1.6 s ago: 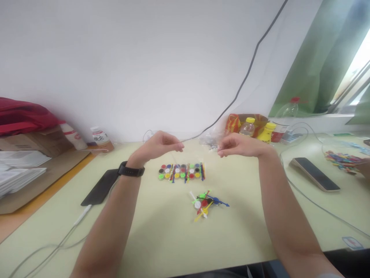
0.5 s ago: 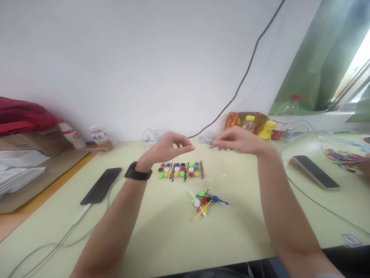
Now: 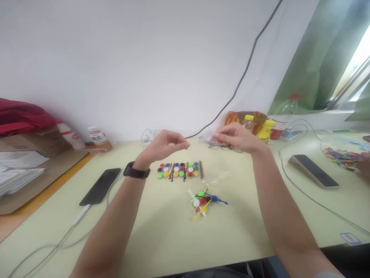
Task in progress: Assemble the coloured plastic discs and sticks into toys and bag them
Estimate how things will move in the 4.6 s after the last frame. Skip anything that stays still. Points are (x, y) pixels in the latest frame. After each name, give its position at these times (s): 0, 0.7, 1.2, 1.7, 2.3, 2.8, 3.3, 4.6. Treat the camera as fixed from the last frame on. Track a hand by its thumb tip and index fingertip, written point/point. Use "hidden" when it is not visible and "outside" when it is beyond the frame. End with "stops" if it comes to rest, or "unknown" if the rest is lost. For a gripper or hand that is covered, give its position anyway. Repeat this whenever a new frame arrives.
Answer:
clear plastic zip bag: (208, 160) (202, 149) (201, 150) (200, 150) (195, 149) (194, 148) (182, 144) (177, 161)
white disc-and-stick toy: (196, 202) (196, 202) (196, 202) (196, 202) (196, 202) (196, 202) (196, 202) (203, 143)
left hand: (191, 144)/(187, 148) (202, 157)/(198, 125) (206, 164)/(204, 130) (203, 162)/(201, 131) (200, 159)/(197, 131) (198, 158)/(196, 133) (183, 156)/(183, 142) (187, 156)/(194, 157)
right hand: (215, 140)/(212, 144) (213, 140)/(206, 127) (212, 144)/(203, 128) (206, 136)/(206, 125) (202, 135)/(203, 123) (204, 130)/(207, 123) (191, 187)/(189, 186) (211, 137)/(211, 137)

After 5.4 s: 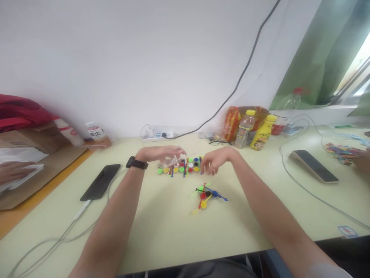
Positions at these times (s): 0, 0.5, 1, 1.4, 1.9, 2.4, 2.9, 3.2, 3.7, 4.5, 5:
clear plastic zip bag: (172, 160) (173, 159) (174, 159) (175, 161) (183, 160) (186, 156) (181, 141) (177, 139) (184, 130) (187, 143) (198, 154)
white disc-and-stick toy: (172, 161) (172, 160) (173, 160) (176, 162) (177, 156) (178, 150) (179, 145) (176, 142) hidden hidden hidden
red disc-and-stick toy: (203, 196) (202, 192) (203, 159) (208, 136) (193, 151) (189, 159) (183, 145) (176, 141) (180, 141) (186, 147) (196, 154)
green disc-and-stick toy: (201, 188) (201, 188) (198, 177) (198, 177) (198, 177) (198, 177) (198, 177) (198, 177) (193, 175) (205, 149) (213, 130)
left hand: (183, 153)/(187, 157) (181, 149)/(187, 153) (181, 149)/(189, 154) (187, 152)/(194, 155) (196, 150)/(202, 150) (189, 137)/(204, 149) (183, 135)/(186, 141) (176, 131)/(181, 134) (183, 138)/(185, 135) (195, 155)/(196, 147) (206, 163)/(206, 156)
right hand: (210, 178)/(205, 176) (207, 185)/(205, 183) (214, 153)/(212, 151) (218, 133)/(219, 133) (203, 143)/(201, 147) (209, 142)/(208, 143) (211, 137)/(213, 136) (203, 197)/(208, 183) (196, 184)/(196, 177) (206, 150)/(205, 146) (212, 132)/(212, 129)

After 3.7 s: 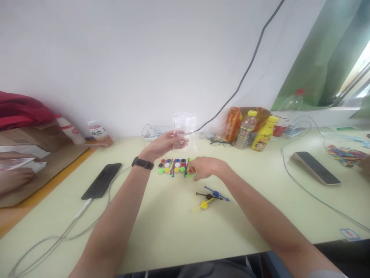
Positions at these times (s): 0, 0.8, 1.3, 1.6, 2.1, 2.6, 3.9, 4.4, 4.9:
clear plastic zip bag: (185, 130) (188, 143) (199, 154) (199, 154) (188, 142) (189, 145) (198, 156) (189, 145) (191, 151)
red disc-and-stick toy: (182, 141) (187, 147) (197, 154) (198, 154) (188, 148) (189, 147) (195, 154) (193, 153) (191, 151)
green disc-and-stick toy: (194, 175) (207, 150) (214, 130) (211, 141) (197, 140) (189, 143) (199, 154) hidden hidden
blue disc-and-stick toy: (216, 194) (216, 194) (216, 194) (216, 194) (216, 194) (216, 194) (203, 161) (190, 143) (196, 148)
black disc-and-stick toy: (209, 197) (209, 197) (209, 197) (209, 197) (209, 197) (209, 197) (209, 197) (208, 196) (197, 161)
left hand: (184, 138)/(186, 135) (196, 155)/(197, 148) (207, 163)/(207, 156) (208, 162)/(207, 154) (195, 141)/(196, 139) (200, 152)/(197, 144) (205, 162)/(205, 155) (198, 148)/(196, 140) (202, 161)/(201, 156)
right hand: (196, 185)/(196, 177) (207, 150)/(207, 146) (213, 132)/(213, 130) (209, 136)/(212, 135) (203, 147)/(209, 152) (208, 192)/(205, 189) (208, 143)/(205, 144) (206, 199)/(200, 193) (200, 158)/(199, 158)

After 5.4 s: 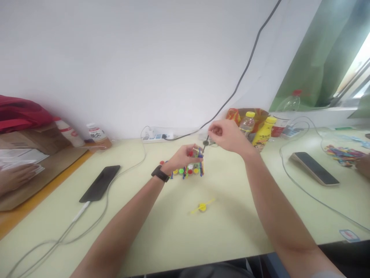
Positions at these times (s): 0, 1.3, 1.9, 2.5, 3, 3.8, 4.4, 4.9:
clear plastic zip bag: (196, 154) (197, 159) (199, 158) (199, 158) (200, 159) (200, 159) (203, 161) (203, 161)
black disc-and-stick toy: (206, 143) (200, 158) (203, 159) (203, 157) (203, 159) (204, 160) stops
yellow disc-and-stick toy: (202, 207) (205, 132) (200, 148) (217, 126) (215, 116) (217, 135) (209, 142) (203, 158)
left hand: (205, 161)/(204, 153) (204, 165)/(204, 157) (207, 163)/(206, 154) (206, 163)/(206, 154) (206, 164)/(206, 155) (207, 165)/(207, 156) (210, 167)/(209, 158) (211, 168)/(210, 158)
right hand: (210, 133)/(211, 136) (208, 129)/(209, 128) (203, 142)/(200, 145) (220, 115)/(214, 117) (216, 118)/(216, 111) (208, 140)/(207, 142) (206, 146)/(208, 143) (208, 144)/(207, 147)

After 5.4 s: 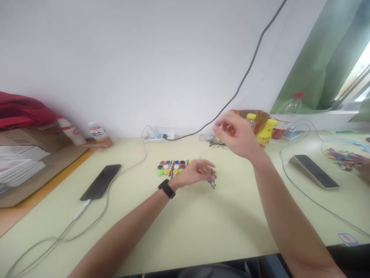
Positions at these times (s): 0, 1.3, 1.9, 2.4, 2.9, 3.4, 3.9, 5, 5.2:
clear plastic zip bag: (208, 175) (207, 189) (208, 194) (197, 197) (203, 202) (201, 195) (200, 193) (200, 194) (203, 193)
red disc-and-stick toy: hidden (198, 189) (200, 193) (190, 197) (196, 204) (193, 195) (192, 193) (191, 194) (193, 192)
green disc-and-stick toy: hidden hidden hidden hidden (203, 206) (200, 200) (199, 198) (196, 197) (199, 196)
blue disc-and-stick toy: (213, 183) (212, 193) (215, 196) (203, 204) (211, 206) (208, 204) (207, 202) (205, 203) (208, 200)
black disc-and-stick toy: (212, 175) (212, 187) (214, 190) (205, 196) (211, 199) (208, 196) (207, 194) (205, 193) (209, 192)
yellow disc-and-stick toy: (205, 171) (207, 187) (209, 190) (200, 196) (206, 199) (203, 194) (202, 192) (200, 192) (203, 190)
left hand: (217, 178)/(216, 168) (202, 182)/(203, 174) (200, 180)/(200, 183) (197, 183)/(196, 185) (194, 186)/(192, 188) (191, 174)/(192, 173) (194, 173)/(194, 168) (194, 174)/(194, 173) (193, 175)/(194, 173)
right hand: (214, 127)/(215, 130) (211, 168)/(208, 174) (202, 180)/(203, 176) (203, 174)/(203, 179) (203, 177)/(201, 178) (209, 173)/(204, 172) (208, 174)/(205, 174) (205, 177)/(204, 175) (207, 174)/(205, 172)

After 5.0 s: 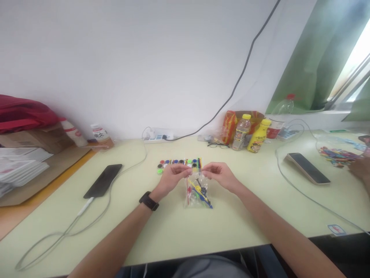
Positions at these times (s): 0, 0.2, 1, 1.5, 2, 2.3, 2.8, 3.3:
clear plastic zip bag: (198, 191) (201, 190) (198, 188) (199, 184) (199, 192) (198, 193) (204, 195) (233, 181)
red disc-and-stick toy: (189, 191) (192, 189) (190, 186) (191, 183) (190, 192) (189, 192) (196, 194) (224, 179)
green disc-and-stick toy: (194, 194) (197, 193) (197, 191) (196, 188) (197, 194) (196, 194) (203, 197) hidden
blue disc-and-stick toy: (202, 198) (206, 197) (203, 193) (204, 189) (204, 198) (202, 198) (209, 201) (239, 187)
black disc-and-stick toy: (203, 190) (206, 189) (204, 186) (205, 182) (204, 190) (204, 191) (209, 193) (237, 180)
yellow disc-and-stick toy: (198, 188) (200, 187) (198, 184) (199, 181) (200, 189) (198, 189) (204, 191) (232, 178)
left hand: (192, 172)/(192, 171) (191, 173)/(192, 171) (190, 172)/(191, 169) (188, 171)/(190, 170) (196, 176)/(197, 175) (197, 177)/(197, 180) (196, 179)/(194, 181) (204, 193)/(200, 196)
right hand: (203, 174)/(202, 173) (205, 171)/(203, 170) (203, 171)/(202, 170) (207, 169)/(204, 169) (199, 176)/(199, 180) (200, 176)/(199, 181) (206, 178)/(206, 183) (232, 167)/(231, 171)

